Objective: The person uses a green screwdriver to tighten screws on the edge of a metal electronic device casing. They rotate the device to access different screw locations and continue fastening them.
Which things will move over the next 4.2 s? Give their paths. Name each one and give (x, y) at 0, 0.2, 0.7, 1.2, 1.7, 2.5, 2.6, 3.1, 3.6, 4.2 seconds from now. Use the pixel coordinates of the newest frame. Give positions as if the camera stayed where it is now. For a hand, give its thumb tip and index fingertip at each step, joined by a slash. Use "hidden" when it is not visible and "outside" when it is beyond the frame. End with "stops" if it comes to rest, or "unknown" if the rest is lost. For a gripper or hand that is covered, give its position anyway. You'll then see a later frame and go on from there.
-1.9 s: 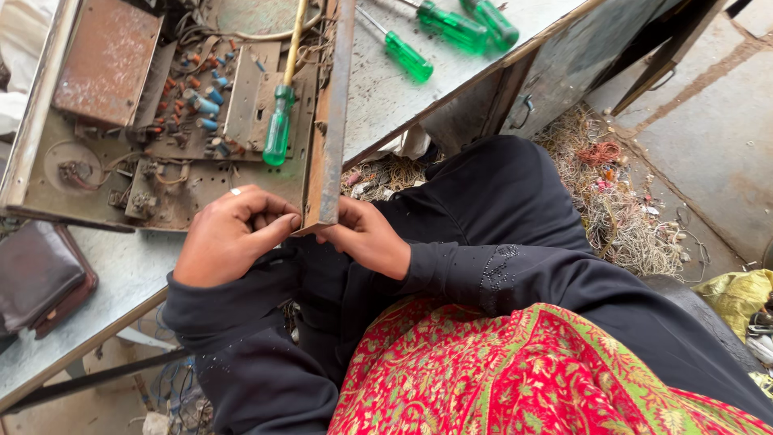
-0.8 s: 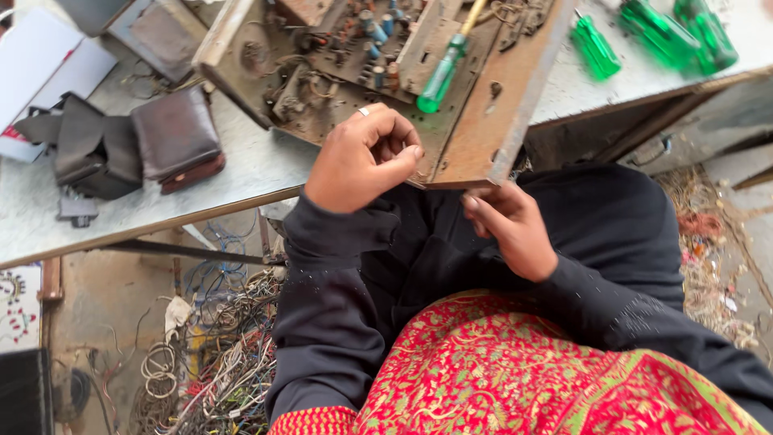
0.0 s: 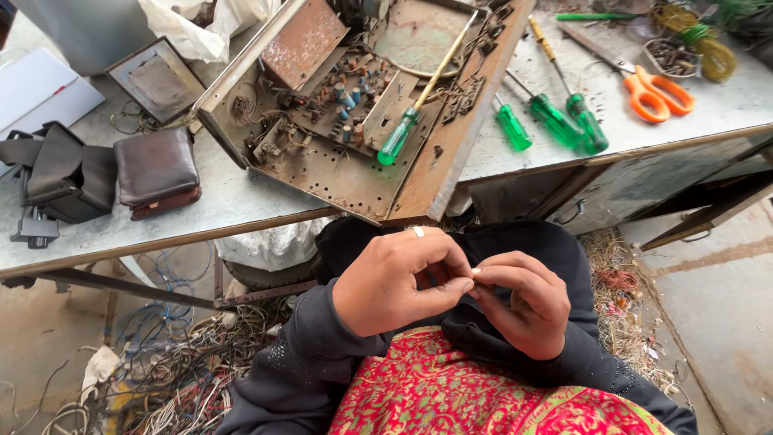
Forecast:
rusty open metal device casing: (362, 103) (362, 103) (362, 103) (373, 82) (372, 76) (391, 90) (399, 92) (388, 87) (391, 88) (396, 79)
small green screwdriver: (506, 115) (506, 115) (506, 115) (499, 133) (509, 114) (535, 106) stops
left hand: (466, 285)/(460, 278) (466, 287)/(460, 281) (445, 264)/(445, 245) (432, 225)/(422, 178) (423, 208)/(416, 171) (435, 218)/(423, 174) (433, 221)/(421, 175) (432, 207)/(416, 173) (428, 194)/(414, 184) (355, 164)/(337, 144)
right hand: (471, 289)/(479, 271) (470, 290)/(478, 272) (531, 209)/(543, 204) (497, 130)/(500, 108) (509, 128)/(508, 106) (515, 151)/(521, 125) (514, 153)/(522, 122) (524, 164)/(533, 130) (527, 173)/(536, 143) (525, 178)/(529, 149)

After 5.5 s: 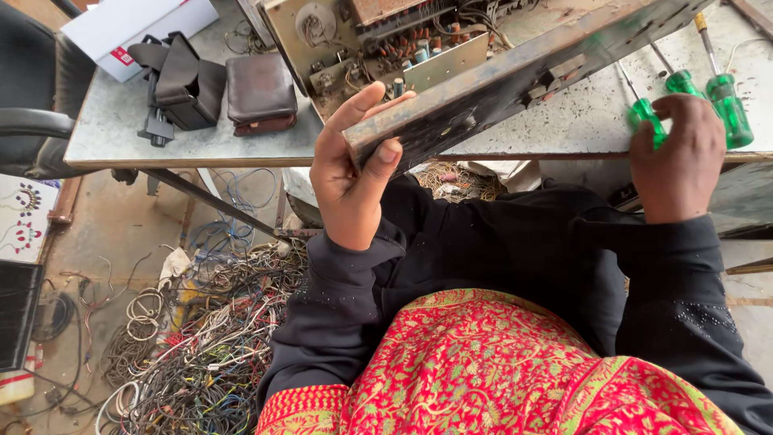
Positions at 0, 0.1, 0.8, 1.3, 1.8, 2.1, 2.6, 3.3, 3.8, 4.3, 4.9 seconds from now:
rusty open metal device casing: (453, 51) (449, 54) (432, 62) (443, 65) (486, 57) (500, 50) (492, 53) (477, 45) (446, 51) stops
small green screwdriver: (641, 109) (648, 119) (551, 188) (527, 190) (519, 188) (519, 189) (527, 189) (508, 189) (522, 187) stops
left hand: (394, 144)/(374, 96) (399, 147)/(378, 98) (398, 153)/(371, 108) (402, 160)/(375, 116) (406, 165)/(370, 113) (409, 164)/(375, 114) (405, 160)/(377, 120) (404, 166)/(368, 116) (409, 160)/(383, 112) (412, 163)/(389, 117) (417, 164)/(393, 116)
right hand: (659, 136)/(661, 122) (673, 140)/(675, 122) (555, 200)/(536, 187) (541, 195)/(511, 188) (532, 192)/(506, 185) (533, 195)/(501, 187) (540, 196)/(508, 186) (521, 197)/(502, 193) (534, 192)/(507, 187) stops

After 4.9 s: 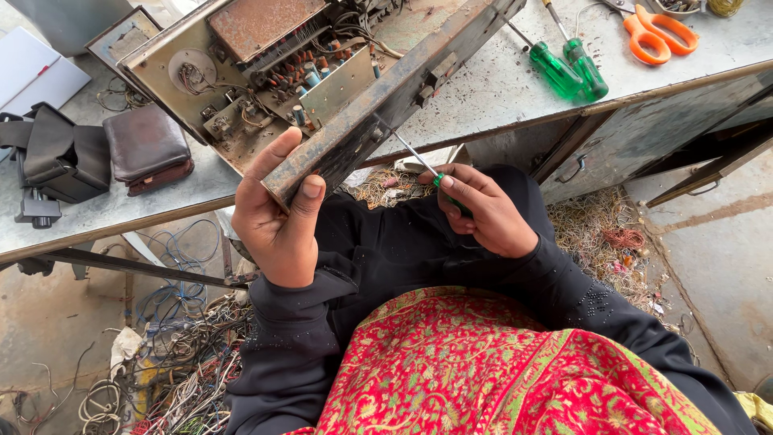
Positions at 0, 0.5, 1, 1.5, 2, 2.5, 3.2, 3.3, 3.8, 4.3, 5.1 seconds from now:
rusty open metal device casing: (316, 70) (322, 74) (320, 76) (319, 81) (309, 77) (323, 74) (355, 74) (353, 74) (319, 81) (328, 69) (346, 89)
small green screwdriver: (438, 179) (446, 175) (440, 173) (441, 178) (437, 168) (434, 171) (506, 161) (545, 130) (545, 42) (554, 42) (554, 42)
green screwdriver with thick handle and steel shaft: (539, 52) (539, 52) (539, 52) (539, 52) (539, 52) (539, 52) (539, 52) (539, 52) (543, 86) (548, 125) (452, 75)
left hand: (318, 179)/(284, 138) (334, 193)/(316, 173) (337, 190)/(323, 173) (341, 192)/(323, 162) (356, 189)/(336, 162) (389, 202)/(372, 173) (368, 233)/(342, 188) (363, 234)/(342, 195) (283, 233)/(278, 216) (331, 224)/(312, 195) (243, 9)/(214, 6)
right hand: (447, 179)/(423, 181) (456, 173)/(430, 174) (442, 190)/(433, 160) (450, 177)/(423, 177) (429, 180)/(425, 153) (433, 185)/(432, 161) (500, 170)/(501, 147) (532, 139)/(539, 114) (549, 62)/(560, 55) (529, 132)/(524, 122) (433, 63)/(432, 41)

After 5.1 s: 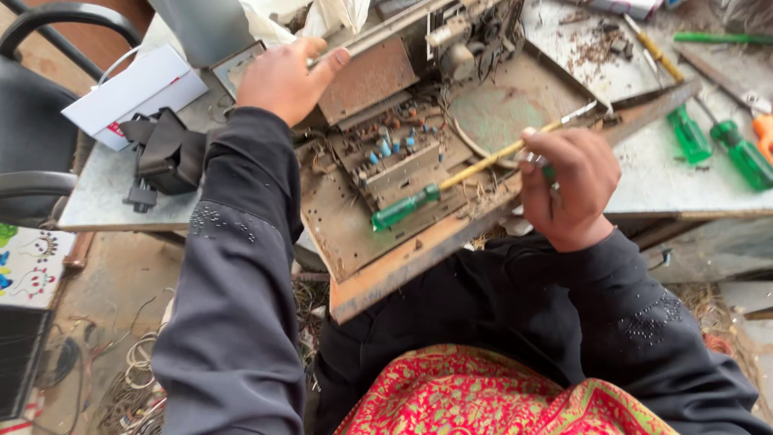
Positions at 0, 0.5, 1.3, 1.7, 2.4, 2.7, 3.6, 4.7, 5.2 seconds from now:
rusty open metal device casing: (429, 139) (430, 135) (445, 134) (451, 141) (431, 145) stops
long green screwdriver with yellow shaft: (465, 173) (465, 173) (465, 173) (465, 173) (465, 173) (465, 173) (465, 173) (482, 167) (481, 168)
green screwdriver with thick handle and steel shaft: (546, 169) (502, 107) (506, 93) (548, 222) (492, 276) (502, 268) (505, 269) (515, 261) (524, 253)
left hand: (348, 54)/(322, 43) (369, 37)/(341, 66) (437, 86)/(391, 34) (485, 220)/(445, 151) (457, 224)/(431, 203) (458, 231)/(451, 182) (455, 196)/(464, 190) (456, 205)/(463, 194) (455, 206)/(462, 195)
right hand: (527, 153)/(532, 134) (492, 100)/(489, 90) (500, 90)/(503, 86) (530, 222)/(525, 208) (494, 279)/(470, 259) (511, 267)/(480, 257) (519, 260)/(485, 262) (527, 255)/(493, 255) (517, 267)/(518, 236)

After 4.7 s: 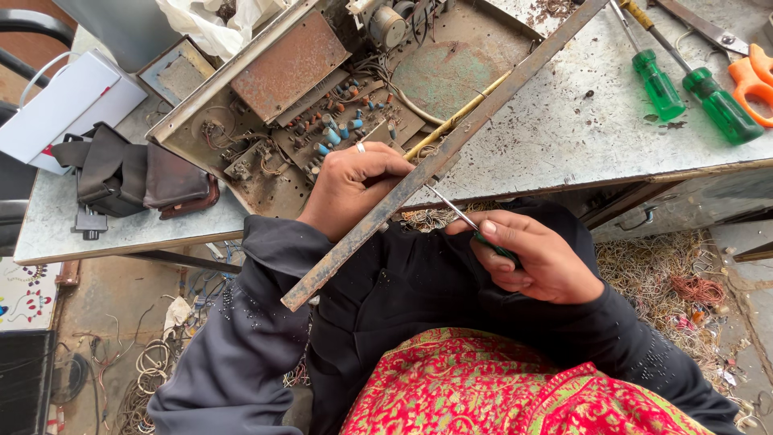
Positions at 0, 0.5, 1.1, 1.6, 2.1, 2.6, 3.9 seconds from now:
long green screwdriver with yellow shaft: (429, 139) (428, 140) (429, 141) (426, 152) (423, 158) (434, 142) (434, 145)
left hand: (407, 183)/(413, 171) (406, 184)/(413, 171) (406, 185)/(414, 172) (404, 182)/(410, 170) (402, 183)/(411, 170) (412, 190)/(419, 178) (414, 198)/(419, 184)
right hand: (490, 227)/(456, 230) (477, 243)/(474, 210) (482, 235)/(467, 208) (497, 255)/(474, 219) (471, 251)/(458, 215) (480, 243)/(464, 206) (492, 251)/(461, 247)

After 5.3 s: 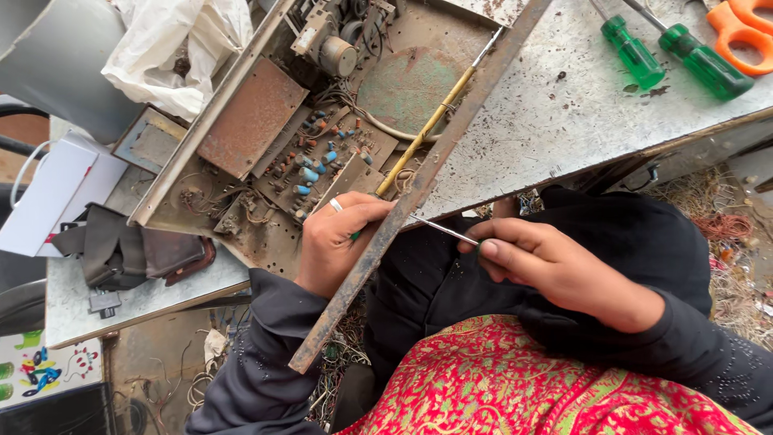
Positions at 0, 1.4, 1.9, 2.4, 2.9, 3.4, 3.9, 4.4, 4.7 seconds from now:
right hand: (487, 249)/(467, 254) (483, 249)/(482, 224) (482, 249)/(480, 221) (482, 253)/(479, 222) (476, 251)/(472, 229) (476, 254)/(464, 231) (476, 252)/(468, 226) (481, 252)/(469, 225) (474, 260)/(461, 238)

